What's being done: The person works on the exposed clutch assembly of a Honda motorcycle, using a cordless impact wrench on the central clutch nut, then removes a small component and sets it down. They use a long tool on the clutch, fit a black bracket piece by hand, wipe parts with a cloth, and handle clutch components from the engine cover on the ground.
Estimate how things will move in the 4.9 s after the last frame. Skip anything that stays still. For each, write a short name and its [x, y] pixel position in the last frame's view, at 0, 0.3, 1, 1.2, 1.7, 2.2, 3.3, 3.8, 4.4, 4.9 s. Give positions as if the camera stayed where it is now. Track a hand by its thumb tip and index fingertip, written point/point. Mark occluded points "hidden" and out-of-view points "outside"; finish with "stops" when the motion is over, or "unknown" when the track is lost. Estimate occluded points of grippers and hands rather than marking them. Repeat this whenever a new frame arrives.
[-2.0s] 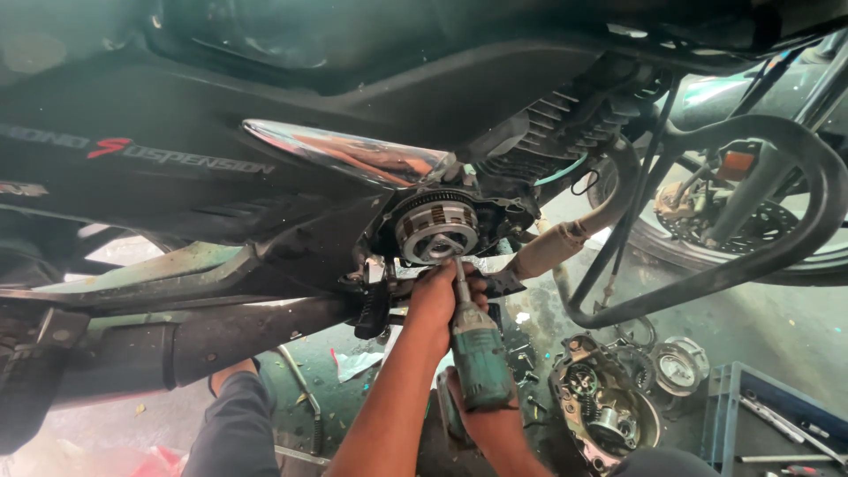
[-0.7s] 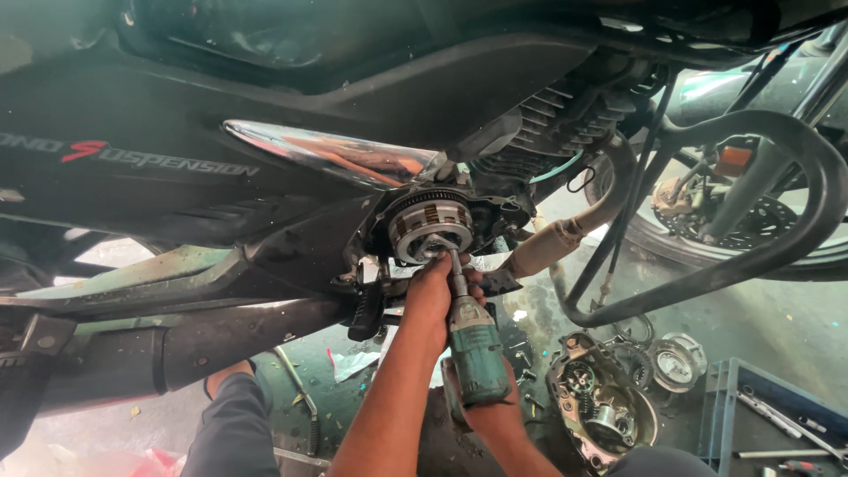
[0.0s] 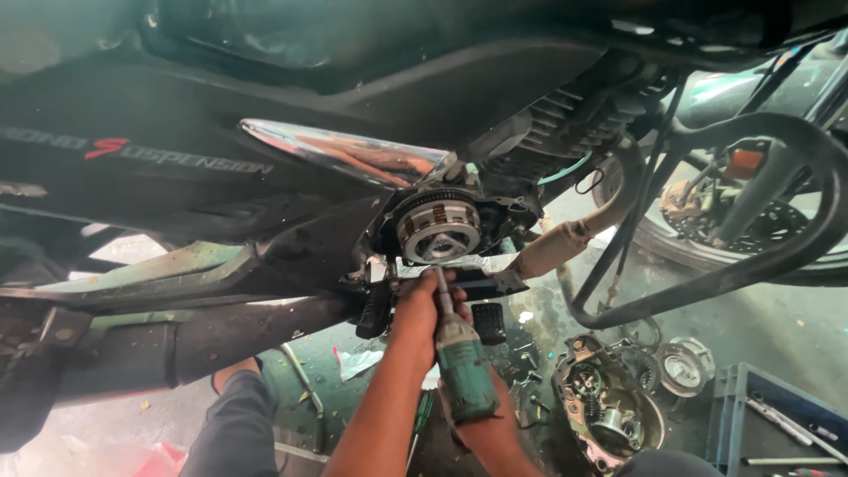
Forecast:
teal cordless impact wrench: [462, 366] [452, 359] [446, 357] [448, 358] [448, 358] [452, 365] [462, 351] [471, 354] [632, 357] [448, 429]
left hand: [432, 271]/[455, 277] [419, 263]/[442, 269] [418, 261]/[440, 270] [419, 260]/[441, 270] [419, 261]/[441, 270] [425, 266]/[446, 277] [431, 246]/[456, 253] [434, 250]/[459, 257] [518, 267]/[543, 260] [421, 345]/[420, 350]
right hand: [441, 384]/[452, 359] [429, 373]/[441, 355] [430, 374]/[441, 338] [430, 375]/[443, 340] [437, 375]/[446, 332] [440, 382]/[451, 340] [449, 359]/[459, 319] [456, 365]/[465, 326] [555, 395]/[536, 329] outside/[434, 415]

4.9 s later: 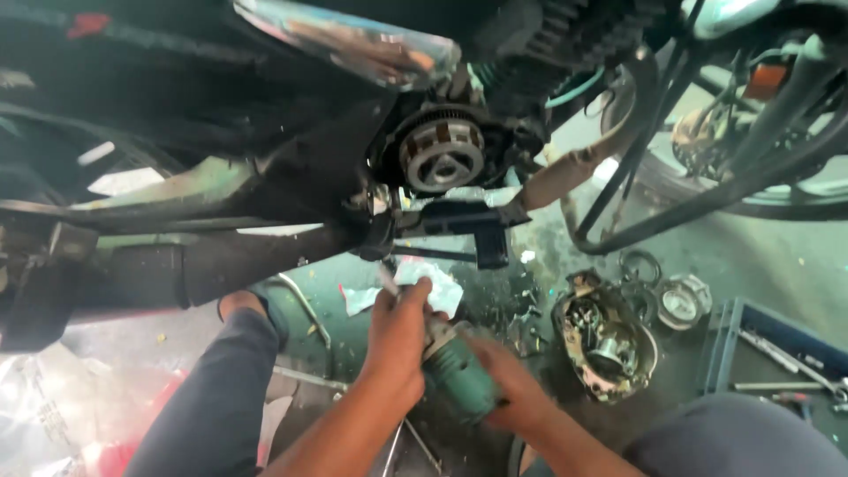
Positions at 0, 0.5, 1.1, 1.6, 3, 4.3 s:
teal cordless impact wrench: [454, 367] [459, 419] [468, 393] [453, 404] stops
round metal oil filter rotor: [611, 355] [611, 355] [611, 355] [611, 355] [541, 305] [498, 242]
left hand: [427, 283]/[426, 289] [468, 341]/[460, 346] [480, 356]/[459, 366] [475, 326]/[442, 307] [530, 329]/[540, 269] [506, 259]/[487, 236]
right hand: [468, 416]/[440, 350] [505, 452]/[491, 408] [617, 363]/[619, 326] [633, 331]/[639, 322] [598, 315]/[580, 267] [509, 248]/[510, 231]

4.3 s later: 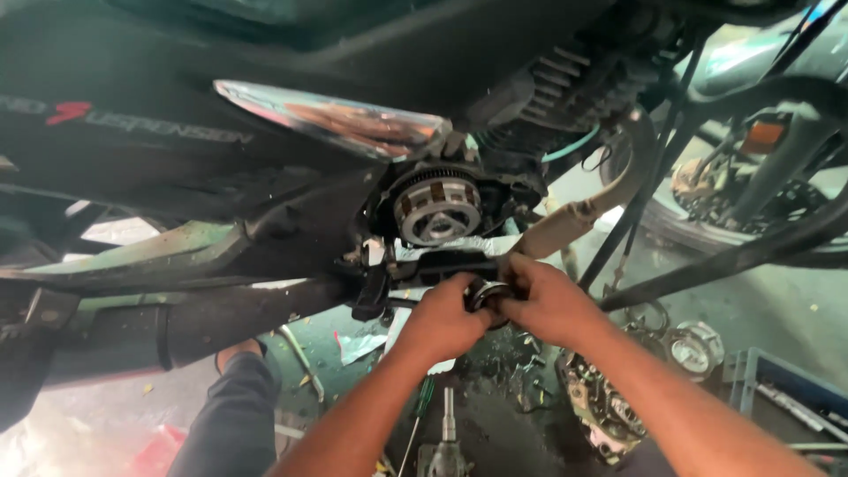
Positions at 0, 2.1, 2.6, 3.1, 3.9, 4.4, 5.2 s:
long green-handled screwdriver: [417, 419] hidden hidden hidden [576, 391] [602, 323] [623, 310]

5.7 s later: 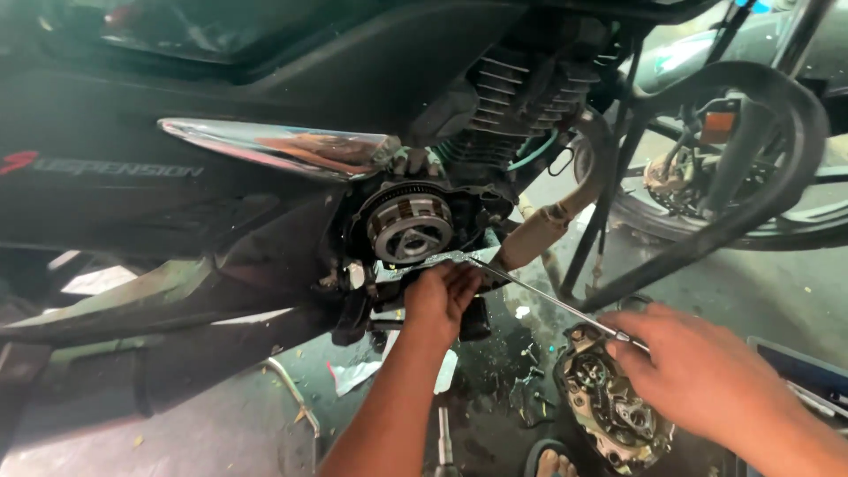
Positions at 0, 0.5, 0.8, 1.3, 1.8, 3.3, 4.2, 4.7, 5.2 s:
long green-handled screwdriver: [570, 309] [551, 298] [553, 302] [550, 301] [546, 281] [551, 275] [578, 463] hidden hidden
small black-framed mesh strainer: hidden hidden hidden hidden hidden hidden [449, 284] [447, 289] [374, 294]
left hand: [447, 269]/[456, 267] [446, 271]/[453, 260] [446, 270]/[453, 258] [447, 271]/[453, 258] [445, 271]/[451, 259] [449, 265]/[450, 263] [442, 293]/[444, 293] [430, 299]/[434, 301] [360, 322]/[360, 296]
right hand: [614, 348]/[608, 321] [586, 336]/[575, 301] [587, 340]/[575, 301] [578, 337]/[570, 301] [582, 311]/[565, 283] [590, 302]/[566, 275] outside/[615, 450] unknown

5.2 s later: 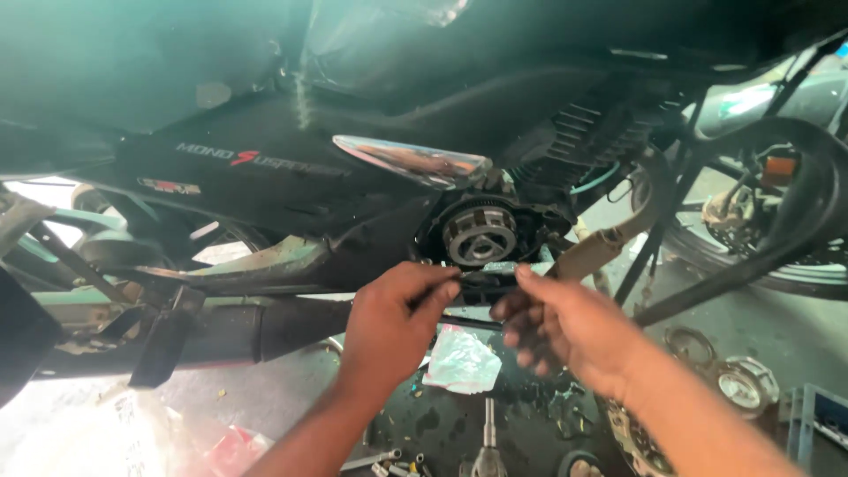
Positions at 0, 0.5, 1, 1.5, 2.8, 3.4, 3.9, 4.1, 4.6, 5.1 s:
small black-framed mesh strainer: [466, 272] [466, 289] [460, 292] [465, 306] [446, 303] [460, 304] stops
left hand: [455, 291]/[454, 272] [461, 322]/[446, 273] [457, 320]/[442, 273] [457, 331]/[450, 283] [436, 326]/[430, 287] [452, 323]/[445, 296] [453, 326]/[451, 293] stops
right hand: [519, 269]/[505, 317] [493, 290]/[483, 309] [483, 301]/[474, 315] [481, 303]/[482, 314] [512, 342]/[517, 284] [517, 300]/[548, 244] [525, 297]/[559, 242] [522, 299]/[557, 244] stops

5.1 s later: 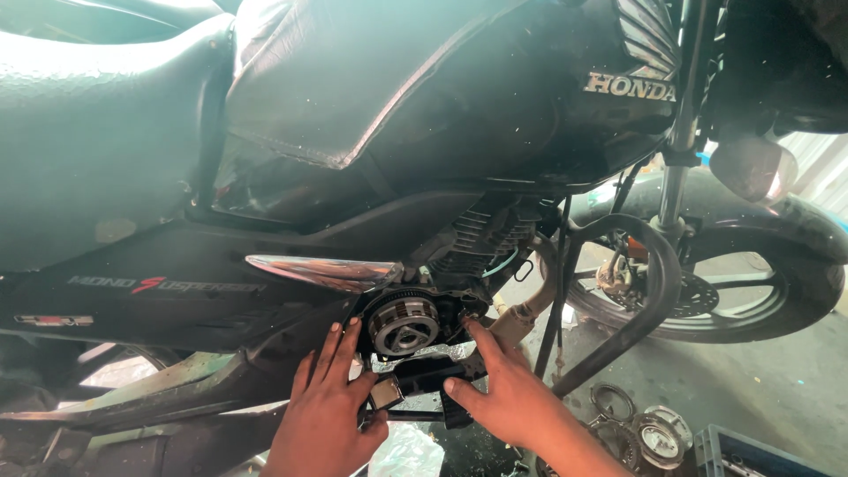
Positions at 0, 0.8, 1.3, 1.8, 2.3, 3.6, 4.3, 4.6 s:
dark green cloth: hidden hidden hidden hidden hidden outside [461, 463] [443, 473]
left hand: [378, 418]/[376, 376] [377, 421]/[375, 375] [379, 416]/[375, 377] [379, 418]/[376, 375] [381, 419]/[373, 383] outside/[337, 474] outside/[438, 448] outside/[419, 453]
right hand: [448, 384]/[473, 317] [450, 389]/[470, 316] [451, 392]/[471, 317] [451, 394]/[473, 318] [456, 380]/[474, 302] outside outside/[442, 431] outside/[427, 448]

